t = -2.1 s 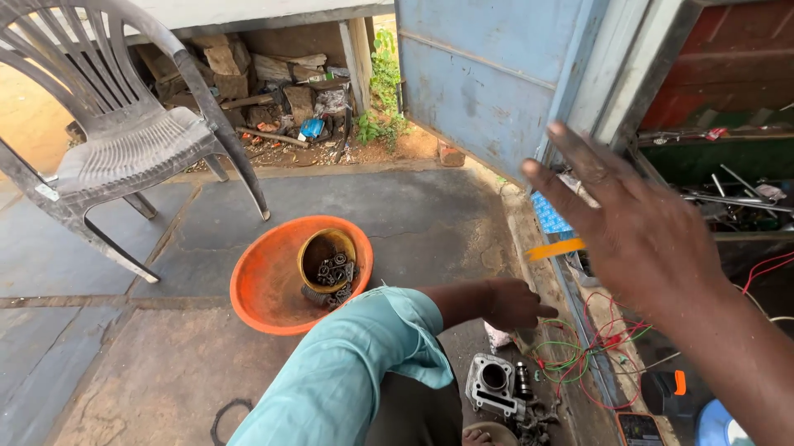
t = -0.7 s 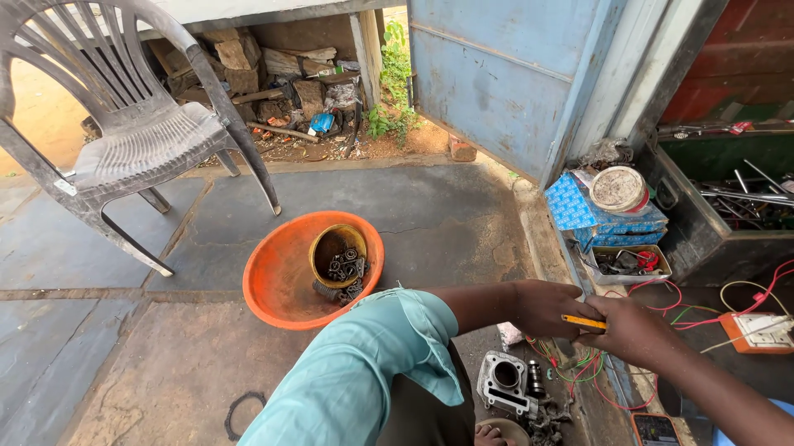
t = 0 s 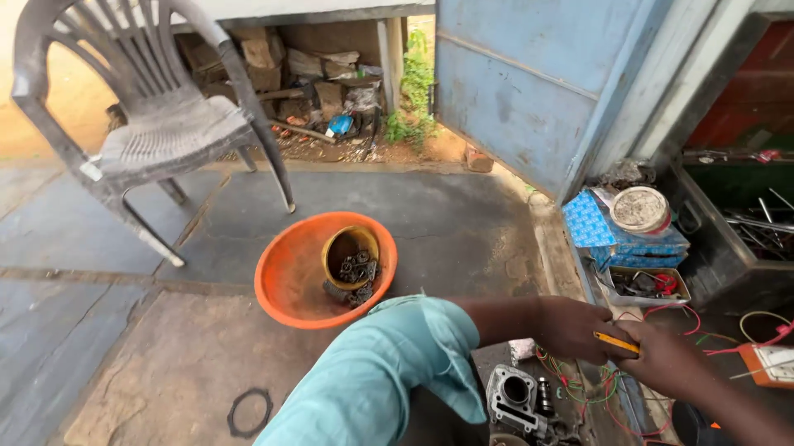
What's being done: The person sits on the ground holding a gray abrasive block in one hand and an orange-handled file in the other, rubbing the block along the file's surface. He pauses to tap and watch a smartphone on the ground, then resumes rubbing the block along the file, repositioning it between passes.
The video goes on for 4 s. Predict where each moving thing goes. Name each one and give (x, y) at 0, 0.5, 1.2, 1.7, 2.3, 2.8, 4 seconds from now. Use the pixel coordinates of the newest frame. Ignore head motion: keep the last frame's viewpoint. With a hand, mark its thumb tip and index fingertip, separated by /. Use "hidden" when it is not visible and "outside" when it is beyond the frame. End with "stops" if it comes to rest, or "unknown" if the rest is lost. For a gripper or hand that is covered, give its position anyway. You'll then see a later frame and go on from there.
left hand: (586, 362)/(597, 362) (590, 359)/(596, 357) (582, 356)/(588, 352) (577, 360)/(587, 357) (573, 354)/(589, 354) (575, 351)/(591, 353) (569, 347)/(582, 351)
right hand: (614, 363)/(617, 342) (613, 364)/(613, 340) (607, 357)/(615, 343) (609, 358)/(616, 343) (608, 352)/(616, 341) (607, 354)/(616, 341) (599, 352)/(607, 336)

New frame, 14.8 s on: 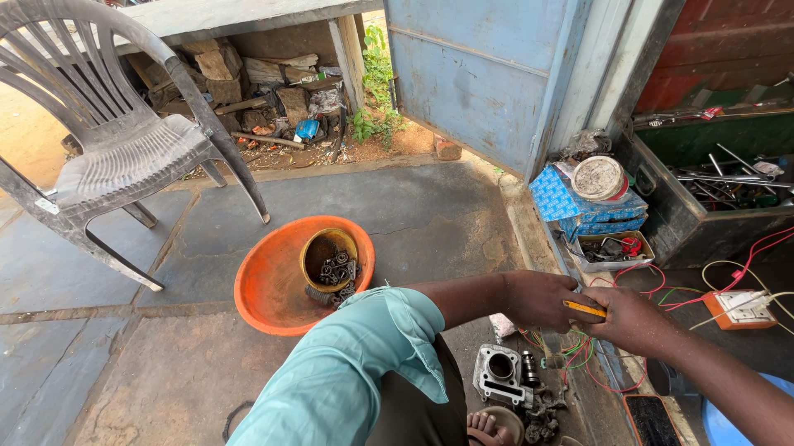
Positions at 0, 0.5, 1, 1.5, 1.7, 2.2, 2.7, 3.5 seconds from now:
orange-handled file: (591, 310) (590, 310) (585, 309) (647, 272) (650, 280) (626, 243) (602, 254) (599, 266)
gray abrasive block: (578, 289) (579, 289) (574, 288) (576, 316) (576, 269) (589, 264) (577, 254) (578, 264)
left hand: (545, 326)/(554, 328) (547, 326)/(555, 327) (542, 325)/(550, 326) (553, 317)/(557, 307) (560, 282)/(554, 280) (579, 286)/(595, 261) (589, 270)/(583, 270) (586, 280)/(586, 273)
right hand: (577, 328)/(581, 311) (574, 329)/(580, 312) (569, 329)/(576, 314) (613, 288)/(625, 273) (628, 289)/(631, 280) (625, 264)/(627, 244) (602, 269)/(603, 238) (605, 281)/(599, 256)

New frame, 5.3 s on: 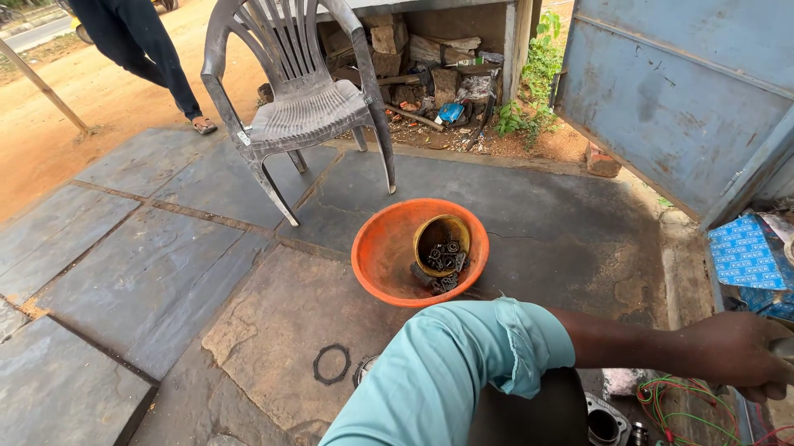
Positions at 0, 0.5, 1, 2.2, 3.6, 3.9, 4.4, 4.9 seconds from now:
gray abrasive block: (784, 351) (785, 355) (792, 349) outside (775, 315) (776, 318) (769, 314) (779, 315)
left hand: (792, 379)/(793, 374) (792, 381)/outside outside/(793, 368) outside (786, 339)/(780, 329) (783, 340)/(776, 330) (779, 338)/(773, 328) (786, 340)/(780, 329)

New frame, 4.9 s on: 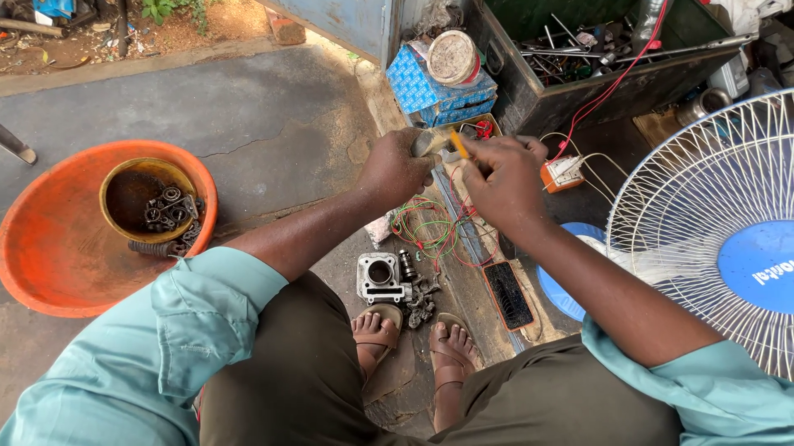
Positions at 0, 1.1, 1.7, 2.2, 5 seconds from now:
orange-handled file: (463, 151) (458, 144) (457, 155) (453, 153) (434, 157)
gray abrasive block: (432, 141) (434, 150) (433, 157) (428, 156) (413, 155)
left hand: (440, 158)/(437, 151) (438, 165)/(442, 136) (438, 168)/(444, 140) (432, 170)/(434, 158) (422, 135)/(419, 175)
right hand: (463, 165)/(459, 138) (451, 164)/(456, 116) (452, 164)/(453, 127) (449, 161)/(444, 125) (455, 171)/(449, 162)

